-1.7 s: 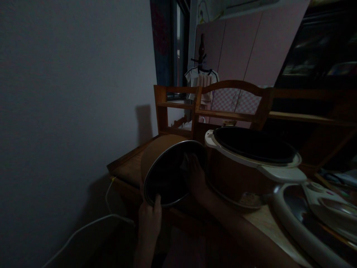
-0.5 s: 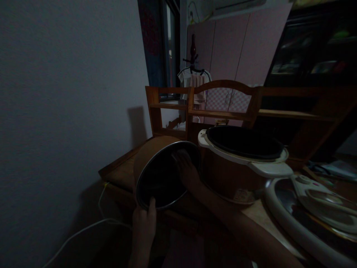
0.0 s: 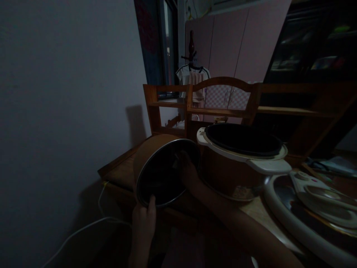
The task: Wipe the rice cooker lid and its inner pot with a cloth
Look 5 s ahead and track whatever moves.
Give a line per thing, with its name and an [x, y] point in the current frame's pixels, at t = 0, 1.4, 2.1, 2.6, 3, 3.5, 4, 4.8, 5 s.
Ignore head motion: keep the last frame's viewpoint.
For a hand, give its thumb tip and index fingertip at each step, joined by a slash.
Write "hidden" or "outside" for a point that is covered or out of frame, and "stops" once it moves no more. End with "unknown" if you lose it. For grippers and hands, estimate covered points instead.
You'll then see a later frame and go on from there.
small white cloth: [177, 159] [180, 171] [188, 167] [186, 171] [184, 180] [164, 194] [160, 196] [171, 192] [171, 192]
right hand: [181, 167]/[176, 155] [180, 177]/[177, 170] [189, 174]/[184, 163] [188, 179]/[184, 168] [187, 190]/[180, 178] [164, 201]/[161, 190] [162, 199]/[153, 202] [175, 199]/[171, 197] [174, 199]/[171, 199]

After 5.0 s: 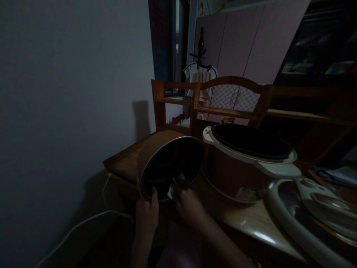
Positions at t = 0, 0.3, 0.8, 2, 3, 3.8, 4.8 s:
small white cloth: [173, 188] [162, 190] [172, 188] [171, 187] [182, 183] [173, 190] [183, 182]
right hand: [176, 195]/[173, 195] [164, 194]/[158, 193] [175, 197]/[173, 191] [174, 196]/[174, 193] [186, 196]/[186, 197] [175, 201]/[171, 189] [185, 192]/[182, 182]

